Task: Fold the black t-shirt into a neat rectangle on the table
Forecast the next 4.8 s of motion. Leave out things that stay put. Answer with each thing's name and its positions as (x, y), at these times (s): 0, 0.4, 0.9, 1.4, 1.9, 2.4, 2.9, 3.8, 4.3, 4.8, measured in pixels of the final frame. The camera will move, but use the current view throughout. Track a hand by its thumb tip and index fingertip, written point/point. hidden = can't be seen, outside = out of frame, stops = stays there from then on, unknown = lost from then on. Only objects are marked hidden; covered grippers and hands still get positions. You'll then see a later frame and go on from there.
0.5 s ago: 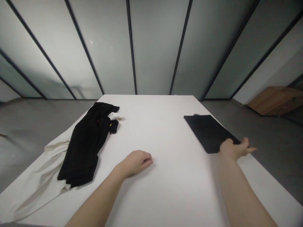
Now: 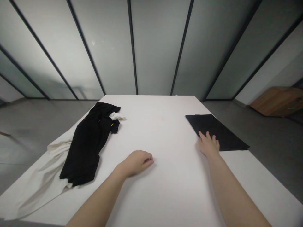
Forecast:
black t-shirt with pink print: (88, 144) (88, 144) (88, 144) (88, 144) (102, 140) (127, 147) (139, 152) (141, 157) (139, 156) (143, 151)
left hand: (152, 162)/(151, 166) (152, 161)/(150, 166) (126, 135)/(126, 132) (106, 134)/(99, 132) (133, 138)/(134, 137) (144, 143)/(144, 141) (157, 170)/(157, 165) (139, 139)/(139, 143) (135, 135)/(133, 138) (171, 200)/(174, 181)
right hand: (198, 138)/(198, 133) (197, 139)/(195, 135) (198, 135)/(194, 132) (175, 154)/(171, 157) (169, 153)/(165, 154) (162, 159)/(157, 158) (163, 158)/(160, 154) (181, 147)/(173, 145) (164, 164)/(161, 154) (192, 133)/(182, 131)

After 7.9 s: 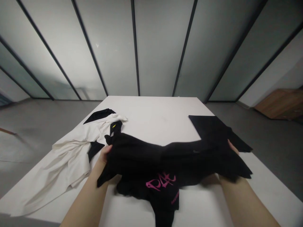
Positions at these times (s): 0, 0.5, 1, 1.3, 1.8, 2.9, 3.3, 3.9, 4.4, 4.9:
black t-shirt with pink print: (164, 169) (162, 180) (154, 147) (154, 148) (157, 137) (156, 137) (156, 138) (154, 137) (157, 162) (157, 162)
left hand: (116, 139)/(118, 141) (129, 165)/(131, 160) (120, 128)/(115, 125) (150, 152)/(152, 143) unknown

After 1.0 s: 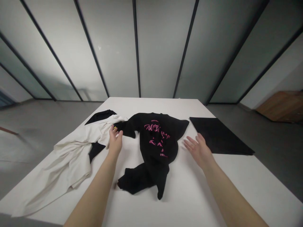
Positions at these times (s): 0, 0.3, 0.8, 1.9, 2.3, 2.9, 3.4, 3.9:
black t-shirt with pink print: (154, 148) (155, 149) (157, 138) (157, 138) (156, 139) (155, 138) (157, 164) (157, 164)
left hand: (121, 130)/(116, 126) (150, 154)/(152, 144) unknown
right hand: (194, 135)/(195, 131) (169, 153)/(168, 145) (195, 136)/(199, 134) (191, 139)/(190, 134) (192, 141)/(188, 136) (188, 140)/(186, 134) (217, 171)/(215, 167) (161, 140)/(160, 136)

